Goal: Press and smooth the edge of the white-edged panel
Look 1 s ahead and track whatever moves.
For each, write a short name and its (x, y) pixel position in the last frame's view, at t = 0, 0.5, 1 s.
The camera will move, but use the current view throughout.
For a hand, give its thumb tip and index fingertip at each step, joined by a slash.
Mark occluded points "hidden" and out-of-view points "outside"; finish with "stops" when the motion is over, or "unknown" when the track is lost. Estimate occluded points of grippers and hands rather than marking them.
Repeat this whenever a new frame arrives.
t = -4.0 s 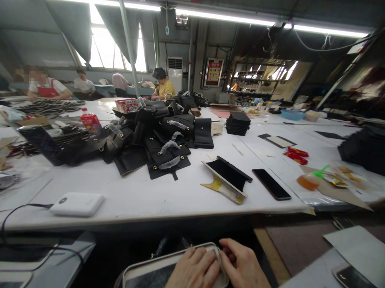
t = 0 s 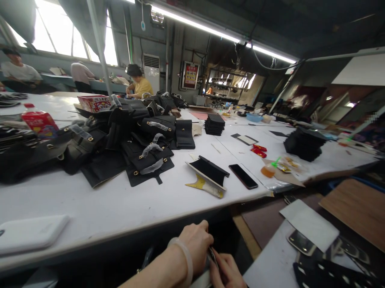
white-edged dark panel: (203, 277) (196, 269) (191, 275)

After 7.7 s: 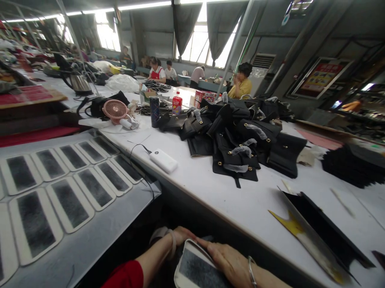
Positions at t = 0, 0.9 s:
left hand: (197, 240)/(196, 240) (202, 227)/(194, 235)
right hand: (208, 244)/(195, 241) (201, 248)/(190, 232)

